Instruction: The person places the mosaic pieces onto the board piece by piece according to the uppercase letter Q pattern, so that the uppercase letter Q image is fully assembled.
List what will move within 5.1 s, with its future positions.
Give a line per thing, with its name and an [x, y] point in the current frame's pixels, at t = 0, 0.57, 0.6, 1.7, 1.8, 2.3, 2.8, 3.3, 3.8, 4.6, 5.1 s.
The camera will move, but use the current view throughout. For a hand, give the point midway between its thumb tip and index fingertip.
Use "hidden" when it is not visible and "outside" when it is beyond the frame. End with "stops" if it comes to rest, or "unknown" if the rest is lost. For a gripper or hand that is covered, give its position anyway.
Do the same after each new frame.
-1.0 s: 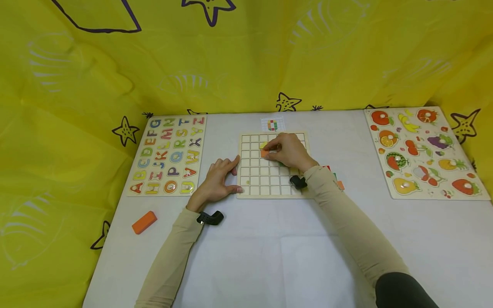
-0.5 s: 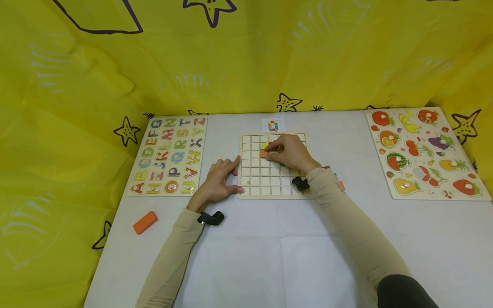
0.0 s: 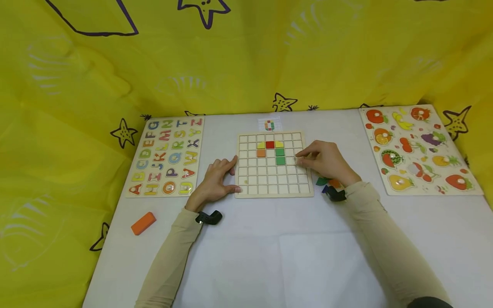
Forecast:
orange square mosaic tile: [335, 183] [335, 183] [335, 183] [336, 174] [333, 172] [310, 163] [291, 161] [273, 158] [263, 161] stops
right hand: [302, 160] [335, 176] [336, 177] [336, 175] [333, 173] [315, 164] [297, 161] [279, 160] [268, 163] stops

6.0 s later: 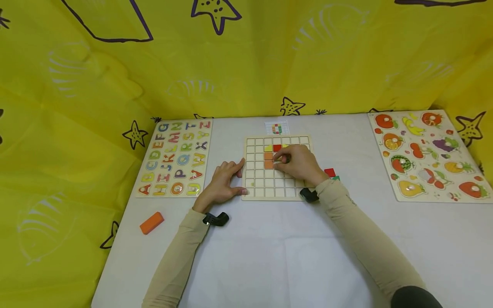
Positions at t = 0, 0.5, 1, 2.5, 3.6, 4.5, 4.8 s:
green quarter-circle mosaic tile: [337, 179] [337, 179] [331, 177] [344, 175] [304, 163] [272, 173] [270, 173]
right hand: [279, 164] [317, 158] [336, 176] [351, 178] [312, 164] [278, 175] [276, 176]

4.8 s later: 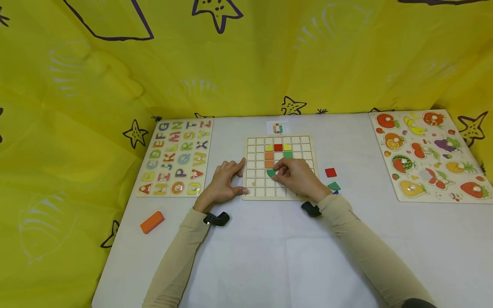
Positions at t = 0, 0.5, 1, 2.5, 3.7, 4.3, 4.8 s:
red square mosaic tile: [330, 172] [330, 172] [330, 172] [334, 171] [305, 169] [291, 171] [281, 172]
right hand: [277, 176] [276, 176] [276, 175] [335, 172] [310, 170] [295, 172] [286, 174]

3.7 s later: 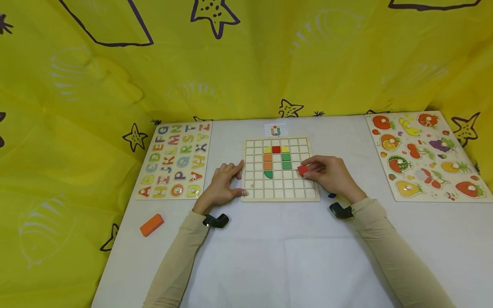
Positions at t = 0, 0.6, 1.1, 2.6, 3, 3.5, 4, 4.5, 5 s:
red square mosaic tile: [303, 170] [289, 172] [279, 174] stops
green quarter-circle mosaic tile: [332, 187] [332, 187] [332, 187] [332, 187] [331, 186] [331, 182] [331, 182] [325, 177] [307, 172]
right hand: [308, 171] [293, 173] [284, 175] [318, 174] [334, 185] [332, 185] [333, 184] [328, 178] [311, 171]

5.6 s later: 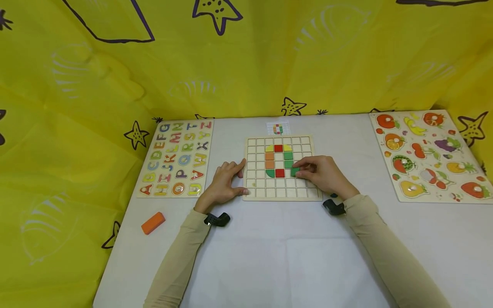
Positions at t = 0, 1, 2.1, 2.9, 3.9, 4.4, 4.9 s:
small blue semicircle mosaic tile: [334, 195] [334, 195] [334, 195] [333, 196] [319, 180] [302, 178] [295, 181]
right hand: [299, 172] [295, 173] [325, 180] [338, 197] [326, 183] [310, 181] [301, 184]

